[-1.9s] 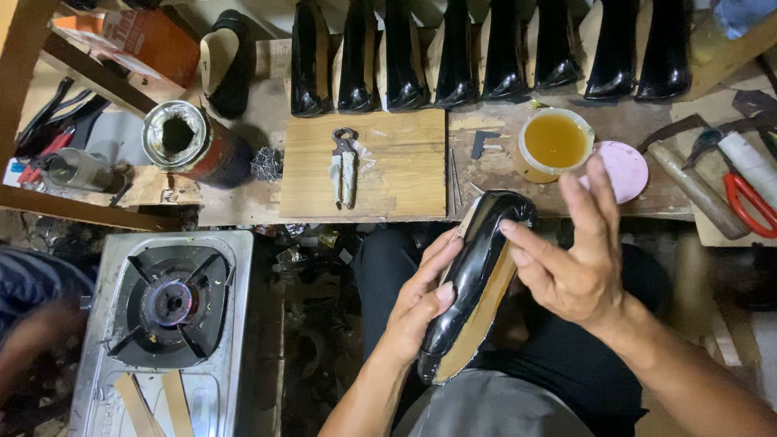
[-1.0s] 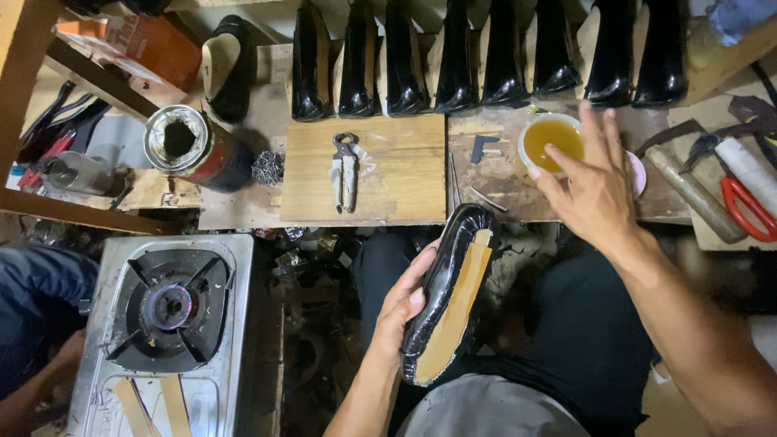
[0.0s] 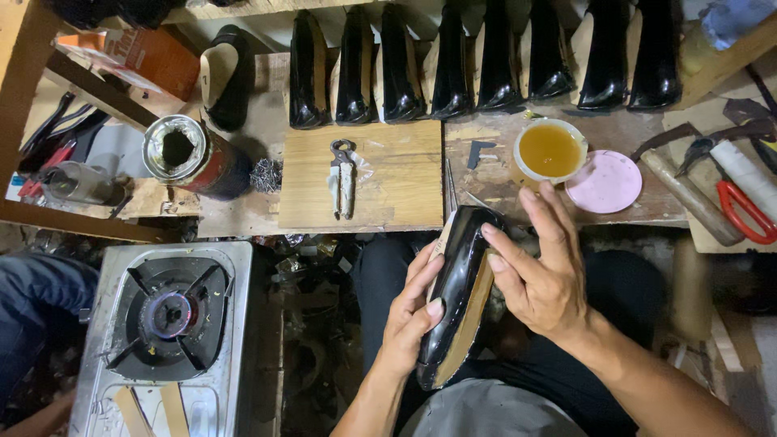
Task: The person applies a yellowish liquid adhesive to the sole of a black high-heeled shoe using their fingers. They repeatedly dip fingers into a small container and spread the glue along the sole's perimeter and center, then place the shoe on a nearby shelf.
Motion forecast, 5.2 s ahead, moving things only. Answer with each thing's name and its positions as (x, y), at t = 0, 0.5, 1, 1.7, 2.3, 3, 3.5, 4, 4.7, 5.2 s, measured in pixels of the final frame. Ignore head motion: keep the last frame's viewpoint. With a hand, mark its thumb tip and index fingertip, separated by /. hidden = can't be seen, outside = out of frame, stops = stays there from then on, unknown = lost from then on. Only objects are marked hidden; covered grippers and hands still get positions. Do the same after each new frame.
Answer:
glossy black shoe on a last: (460, 299) (458, 301) (453, 303) (436, 312) (446, 312) (453, 312) (452, 312) (453, 308) (440, 311) (444, 280)
left hand: (436, 307)/(444, 259) (432, 307)/(444, 259) (426, 305)/(441, 259) (401, 305)/(441, 260) (411, 311)/(440, 267) (422, 307)/(448, 266) (425, 304)/(447, 265) (429, 307)/(442, 263) (407, 301)/(430, 261) (415, 272)/(432, 235)
right hand: (495, 252)/(487, 227) (497, 251)/(493, 224) (494, 266)/(483, 243) (532, 204)/(536, 186) (529, 254)/(517, 238) (498, 276)/(482, 259) (485, 287)/(469, 264) (495, 262)/(488, 246) (540, 196)/(543, 200) (451, 360)/(440, 337)

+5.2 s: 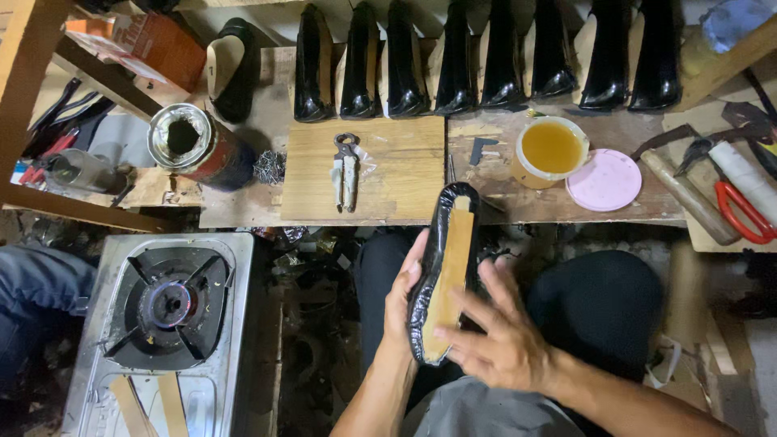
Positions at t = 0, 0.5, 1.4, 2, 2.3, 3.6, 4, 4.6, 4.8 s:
glossy black shoe on a last: (444, 274) (445, 267) (466, 263) (464, 252) (465, 251) (452, 263) (454, 282) (314, 140) (265, 80)
left hand: (416, 266)/(433, 230) (420, 257)/(433, 224) (434, 255)/(452, 220) (434, 242)/(444, 212) (441, 239)/(446, 208) (421, 275)/(409, 210) (339, 276)/(413, 271) (277, 211)/(298, 188) (240, 124)/(263, 109)
right hand: (450, 354)/(439, 330) (465, 341)/(457, 316) (518, 251)/(491, 223) (484, 308)/(470, 271) (476, 325)/(461, 294) (515, 324)/(519, 249) (542, 291)/(547, 216) (510, 300)/(514, 255) (500, 327)/(498, 287)

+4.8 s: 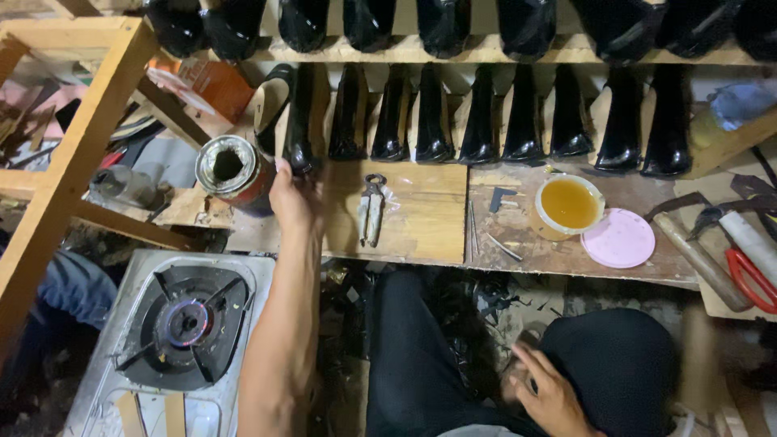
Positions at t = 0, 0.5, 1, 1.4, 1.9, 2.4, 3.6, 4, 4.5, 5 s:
glossy black shoe on a last: (303, 119) (313, 103) (346, 111) stops
glossy black shoe on a last: (272, 107) (272, 107) (272, 107) (272, 109) (258, 113) (307, 137) (482, 360) (484, 360) (487, 365) (479, 357)
left hand: (275, 156)/(297, 144) (278, 121)/(295, 115) (293, 147)/(278, 143) (286, 108)/(270, 103) (261, 90)/(247, 90) (276, 159)/(291, 155) (459, 351)/(467, 299) (459, 343)/(471, 299) (471, 353)/(478, 302) (459, 327)/(475, 295)
right hand: (508, 376)/(507, 334) (512, 385)/(506, 341) (504, 385)/(500, 339) (508, 386)/(498, 344) (501, 383)/(493, 349) (502, 377)/(503, 349) (501, 344)/(496, 307) (504, 346)/(498, 306) (510, 326)/(500, 288) (504, 357)/(483, 333)

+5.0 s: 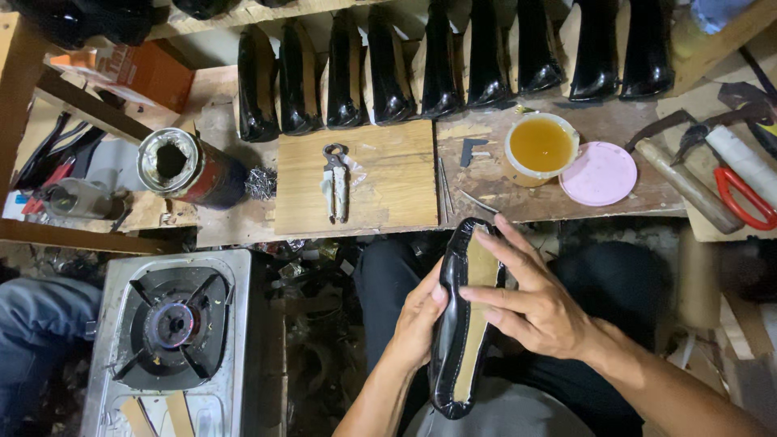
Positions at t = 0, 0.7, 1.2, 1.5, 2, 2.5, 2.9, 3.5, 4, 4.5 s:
glossy black shoe on a last: (463, 318) (442, 283) (421, 275) (443, 275) (445, 274) (451, 267) (451, 241) (440, 257) (474, 293) (469, 294)
tan cardboard strip: (180, 414) (180, 414) (180, 414) (180, 414) (180, 414) outside outside (425, 294) (460, 318) (488, 301)
small stack of tan cardboard strips: (138, 418) (138, 418) (138, 418) (138, 418) outside (160, 436) outside stops
left hand: (442, 291)/(458, 254) (414, 265)/(416, 235) (394, 273)/(385, 244) (332, 311)/(328, 289) (194, 434)/outside (194, 425)/outside (187, 432)/outside (417, 284)/(414, 293) (443, 302)/(444, 303) (438, 287)/(445, 282)
right hand: (489, 313)/(466, 293) (481, 362)/(480, 292) (468, 344)/(493, 266) (493, 340)/(504, 267) (502, 340)/(507, 266) (497, 337)/(513, 264) (497, 318)/(518, 246) (470, 337)/(499, 268) (479, 299)/(483, 244) (515, 274)/(514, 220)

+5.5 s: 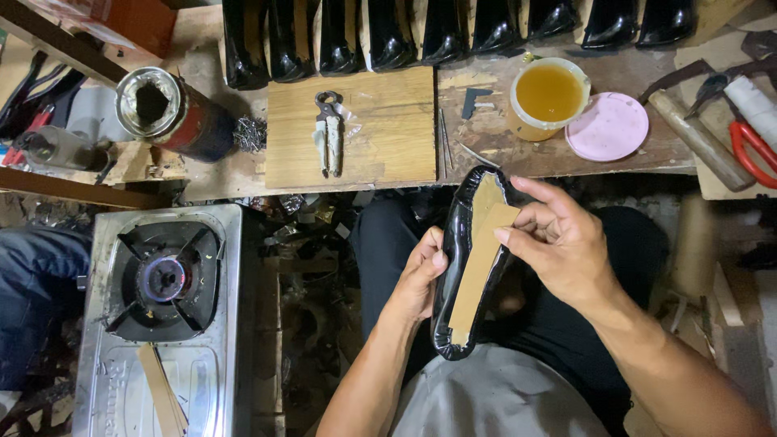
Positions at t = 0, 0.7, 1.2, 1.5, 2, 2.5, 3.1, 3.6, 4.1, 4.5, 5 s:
glossy black shoe on a last: (474, 262) (472, 274) (464, 246) (450, 242) (448, 234) (450, 247) (441, 258) (456, 258) (467, 264) (469, 268) (471, 259)
tan cardboard strip: (481, 269) (478, 279) (470, 248) (456, 239) (451, 233) (457, 249) (447, 255) (464, 259) (479, 268) (480, 272) (483, 259)
left hand: (442, 254)/(447, 250) (444, 269)/(446, 260) (438, 241)/(437, 244) (425, 236)/(434, 227) (426, 239)/(434, 205) (430, 248)/(437, 219) (406, 239)/(429, 216) (427, 240)/(437, 209) (446, 249)/(453, 213) (448, 248)/(458, 214) (451, 240)/(457, 207)
right hand: (503, 235)/(515, 183) (494, 247)/(518, 179) (470, 273)/(527, 205) (460, 305)/(508, 227) (466, 291)/(511, 216) (467, 266)/(503, 198) (518, 144)/(550, 92) (539, 143)/(561, 107) (488, 257)/(471, 225) (495, 267)/(474, 254) (487, 277)/(472, 258)

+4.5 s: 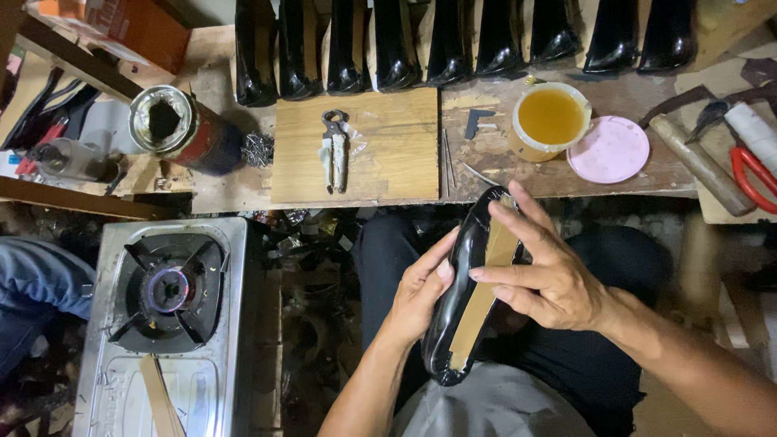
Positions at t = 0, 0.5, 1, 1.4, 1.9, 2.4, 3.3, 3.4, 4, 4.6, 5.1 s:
glossy black shoe on a last: (471, 285) (473, 276) (475, 268) (435, 250) (448, 243) (470, 238) (475, 238) (475, 236) (434, 239) (446, 263) (469, 277)
tan cardboard strip: (482, 291) (485, 279) (488, 265) (440, 246) (458, 241) (482, 235) (489, 230) (489, 228) (444, 234) (458, 266) (486, 290)
left hand: (451, 266)/(460, 231) (453, 257)/(460, 224) (449, 250)/(456, 220) (401, 247)/(427, 219) (420, 248)/(423, 209) (443, 242)/(448, 203) (451, 226)/(470, 194) (447, 223)/(468, 191) (410, 236)/(410, 201) (418, 248)/(433, 207) (458, 264)/(464, 208)
right hand: (497, 286)/(476, 273) (489, 296)/(474, 276) (475, 321)/(460, 303) (528, 163)/(540, 142) (520, 240)/(520, 233) (483, 351)/(459, 329) (482, 342)/(461, 318) (477, 347)/(457, 321) (518, 211)/(524, 185) (539, 160)/(557, 166) (482, 238)/(465, 213)

